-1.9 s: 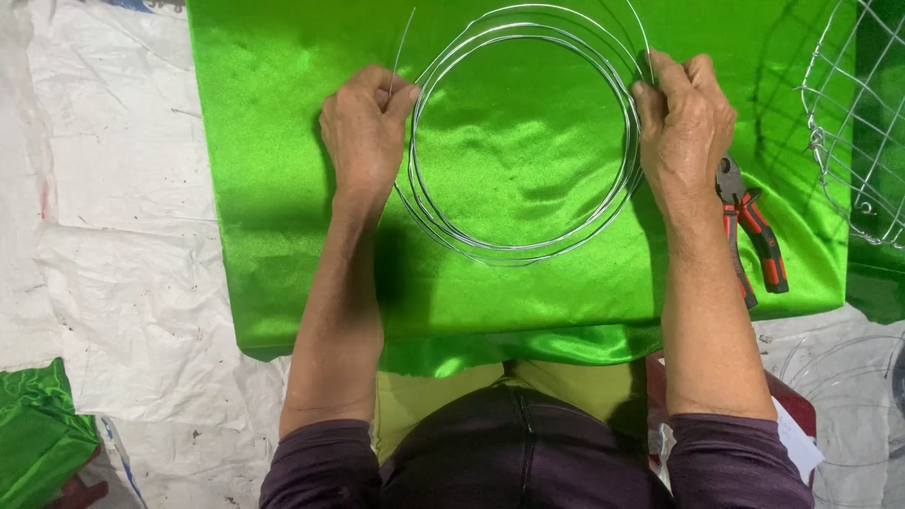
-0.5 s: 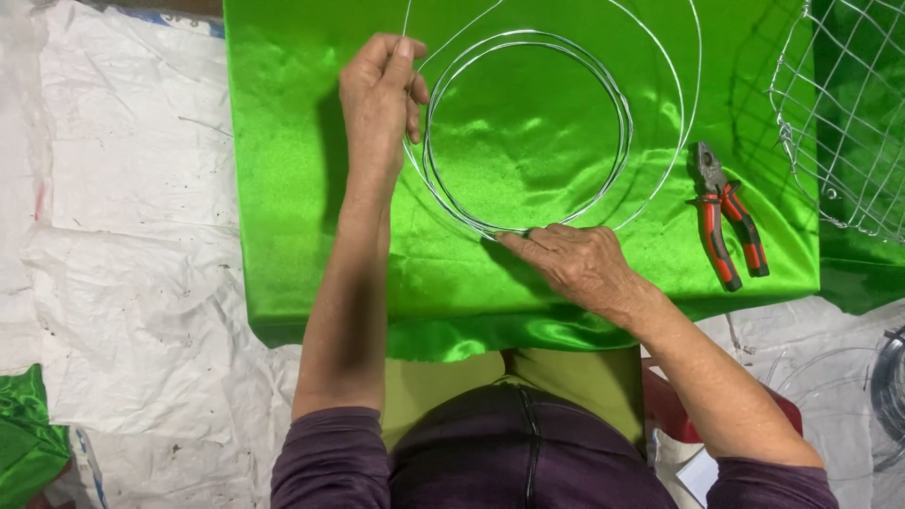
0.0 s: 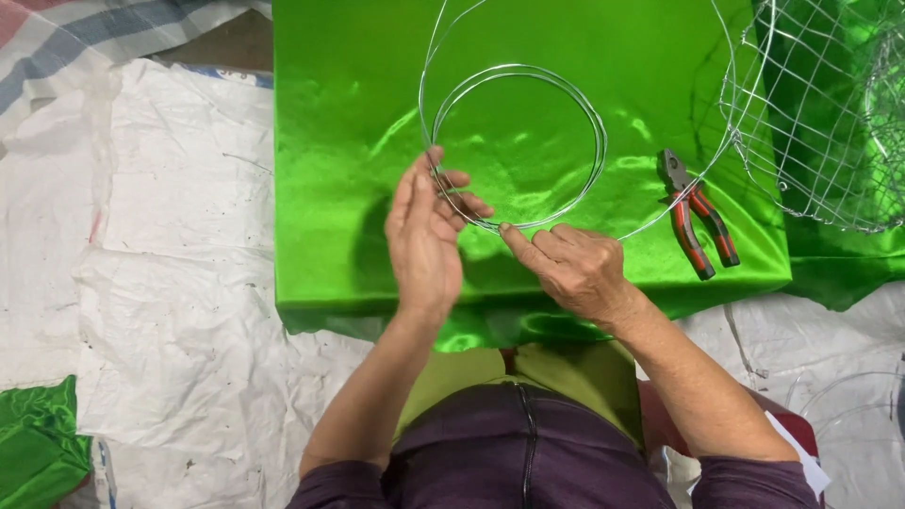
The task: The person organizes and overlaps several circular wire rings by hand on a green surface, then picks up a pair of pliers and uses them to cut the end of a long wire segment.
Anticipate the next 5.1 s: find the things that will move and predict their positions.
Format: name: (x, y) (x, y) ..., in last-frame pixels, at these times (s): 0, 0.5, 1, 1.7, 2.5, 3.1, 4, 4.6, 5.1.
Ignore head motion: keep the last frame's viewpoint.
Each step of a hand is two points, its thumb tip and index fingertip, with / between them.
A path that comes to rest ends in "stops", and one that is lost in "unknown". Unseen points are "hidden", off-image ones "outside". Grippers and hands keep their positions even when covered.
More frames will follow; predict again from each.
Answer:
large loose loop of silver wire: (580, 106) (545, 157) (607, 313) (591, 397) (581, 390) (573, 386) (570, 397) (578, 373) (493, 245)
left hand: (421, 178)/(438, 152) (417, 208)/(429, 179) (465, 296)/(489, 284) (471, 347)/(497, 342) (482, 329)/(507, 330) (462, 329)/(488, 331) (459, 334)/(477, 343) (488, 288)/(509, 282) (331, 226)/(350, 224)
right hand: (531, 249)/(505, 232) (477, 292)/(470, 274) (557, 209)/(519, 211) (583, 301)/(557, 314) (622, 258)/(582, 259) (596, 281)/(594, 267) (625, 320)/(618, 298) (562, 296)/(534, 268) (753, 218)/(683, 154)

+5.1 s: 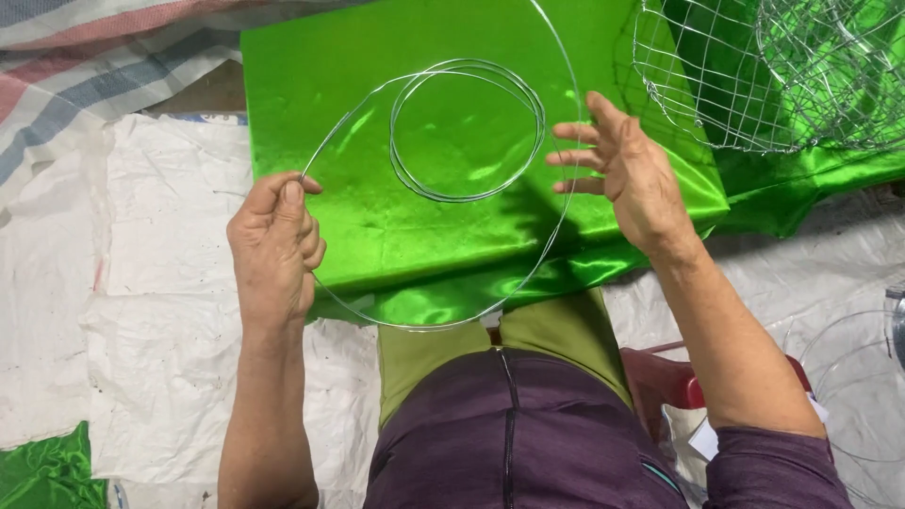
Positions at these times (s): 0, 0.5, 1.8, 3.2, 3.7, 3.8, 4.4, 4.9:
large loose loop of silver wire: (438, 191) (432, 199) (454, 238) (482, 258) (480, 277) (486, 287) (499, 274) (500, 184)
left hand: (294, 186)/(311, 184) (299, 193)/(315, 192) (372, 207)/(390, 205) (388, 215)/(404, 219) (395, 220)/(410, 224) (393, 222)/(409, 226) (393, 224)/(412, 216) (366, 174)/(379, 172)
right hand: (635, 121)/(591, 94) (571, 136)/(561, 90) (510, 157)/(488, 160) (479, 143)/(465, 138) (484, 205)/(471, 202) (488, 208)/(473, 208) (501, 169)/(483, 167) (573, 83)/(542, 84)

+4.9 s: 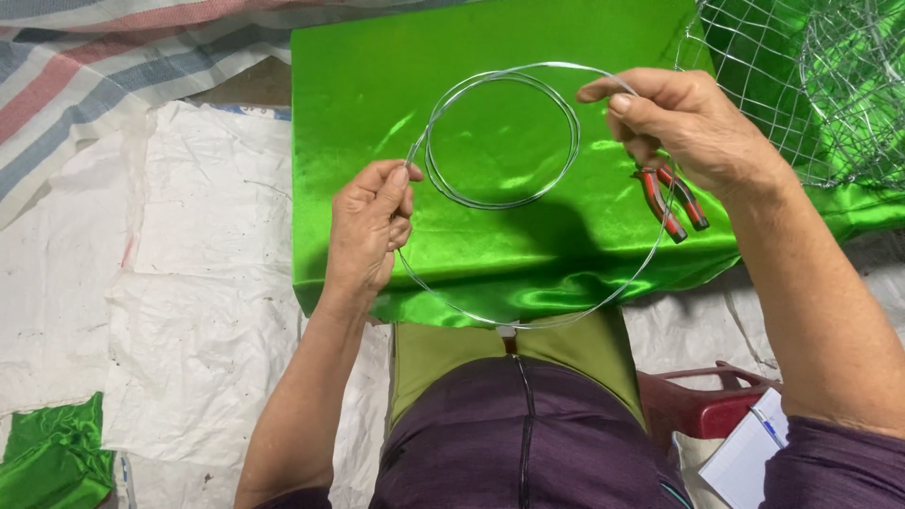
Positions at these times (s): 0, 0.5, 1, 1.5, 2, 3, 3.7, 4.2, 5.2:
large loose loop of silver wire: (532, 195) (507, 147) (493, 113) (487, 107) (504, 120) (533, 154) (546, 257) (558, 213) (531, 169)
left hand: (404, 175)/(416, 175) (371, 159)/(384, 166) (358, 160)/(377, 163) (389, 185)/(404, 167) (393, 189)/(407, 186) (410, 200)/(424, 201) (497, 235)/(506, 233) (435, 181)/(464, 196) (414, 197)/(423, 196)
right hand: (612, 104)/(581, 102) (641, 89)/(606, 85) (650, 115)/(598, 118) (571, 175)/(569, 157) (621, 146)/(612, 117) (654, 115)/(645, 115) (621, 188)/(619, 146) (620, 108)/(604, 108) (640, 116)/(632, 108)

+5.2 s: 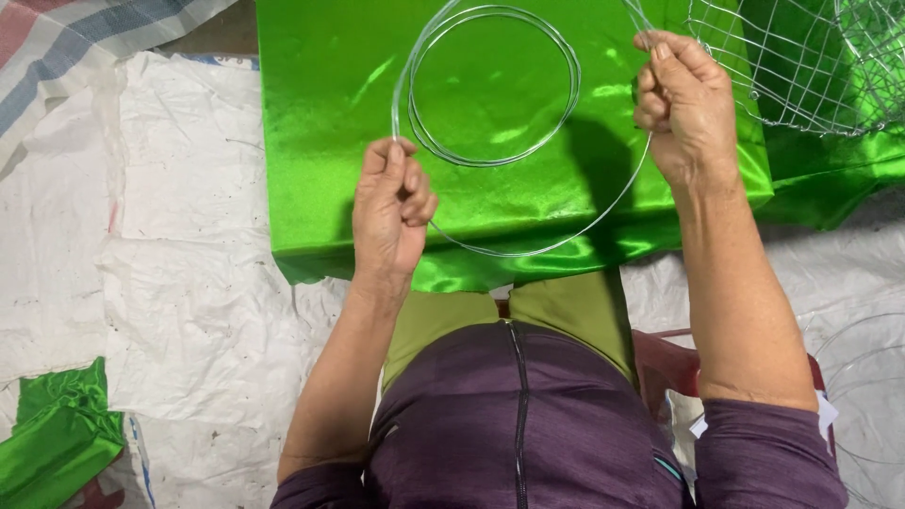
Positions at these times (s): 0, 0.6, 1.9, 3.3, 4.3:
large loose loop of silver wire: (526, 116) (517, 79) (521, 152) (525, 168) (494, 216)
left hand: (395, 150)/(405, 149) (410, 190)/(474, 188) (382, 184)/(397, 188) (402, 190)/(415, 195) (389, 198)/(396, 208)
right hand: (654, 51)/(645, 41) (645, 136)/(617, 148) (655, 95)/(660, 84) (633, 43)/(622, 23) (574, 112)/(567, 106)

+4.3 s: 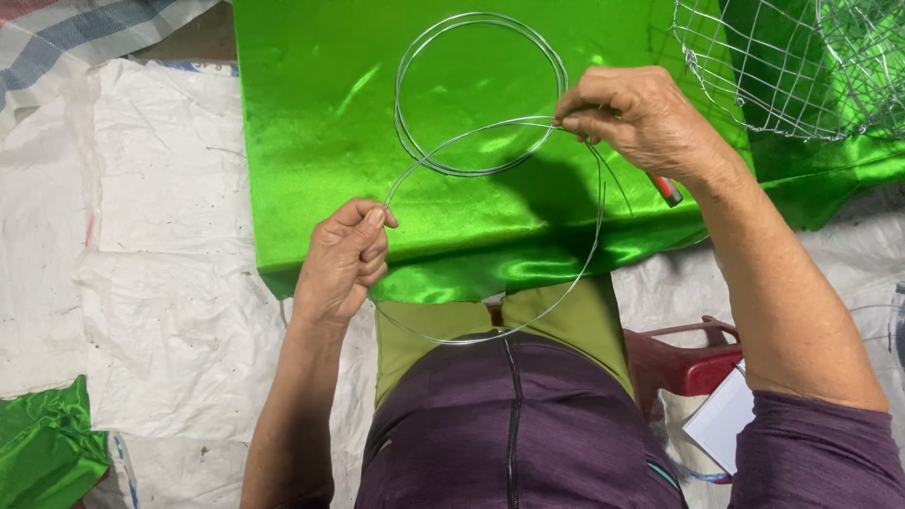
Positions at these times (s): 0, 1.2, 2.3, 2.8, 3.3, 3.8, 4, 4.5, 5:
large loose loop of silver wire: (488, 230) (490, 219) (550, 236) (559, 258) (565, 281) (559, 285) (554, 285) (547, 274) (537, 278)
left hand: (380, 214)/(388, 225) (380, 203)/(393, 208) (418, 202)/(430, 217) (426, 270)/(427, 270) (434, 277)/(439, 284) (439, 279)/(445, 288) (447, 291)/(450, 303) (427, 230)/(440, 243) (480, 205)/(485, 198)
right hand: (567, 124)/(559, 117) (583, 166)/(572, 154) (572, 108)/(570, 118) (585, 150)/(590, 134) (629, 204)/(610, 204) (571, 206)/(593, 200) (569, 203)/(588, 208) (551, 196)/(565, 213) (521, 203)/(534, 217)

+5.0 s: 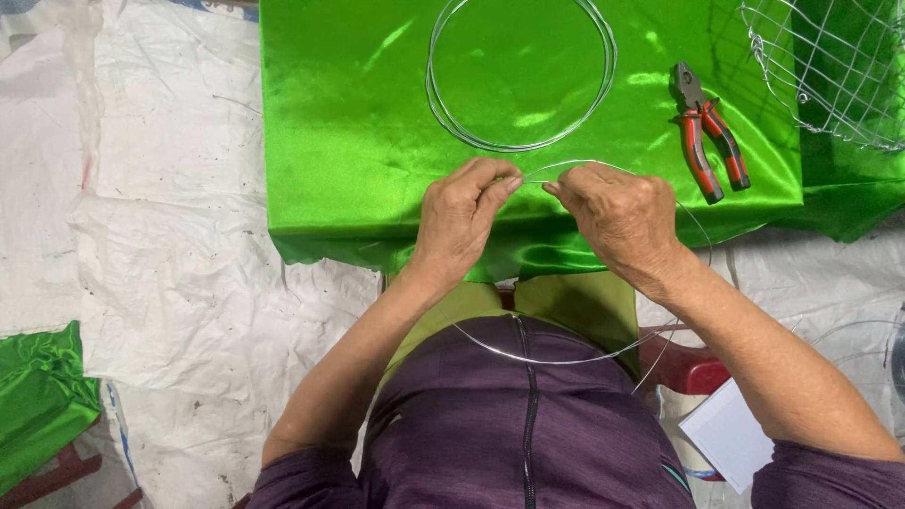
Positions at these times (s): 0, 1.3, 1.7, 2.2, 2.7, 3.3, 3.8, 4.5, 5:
large loose loop of silver wire: (566, 264) (556, 265) (533, 254) (529, 253) (514, 206) (504, 228) (505, 240) (487, 245) (467, 245)
left hand: (516, 181)/(520, 174) (501, 182)/(517, 177) (461, 166)/(471, 159) (439, 171)/(456, 154) (423, 179)/(437, 156) (413, 194)/(420, 174) (454, 157)/(490, 143) (433, 174)/(446, 172) (451, 174)/(476, 153)
right hand: (557, 184)/(569, 199) (590, 159)/(573, 162) (597, 150)/(597, 168) (616, 150)/(589, 165) (622, 211)/(655, 167) (621, 210)/(603, 198) (680, 162)/(676, 169) (578, 195)/(568, 192) (547, 229)/(536, 221)

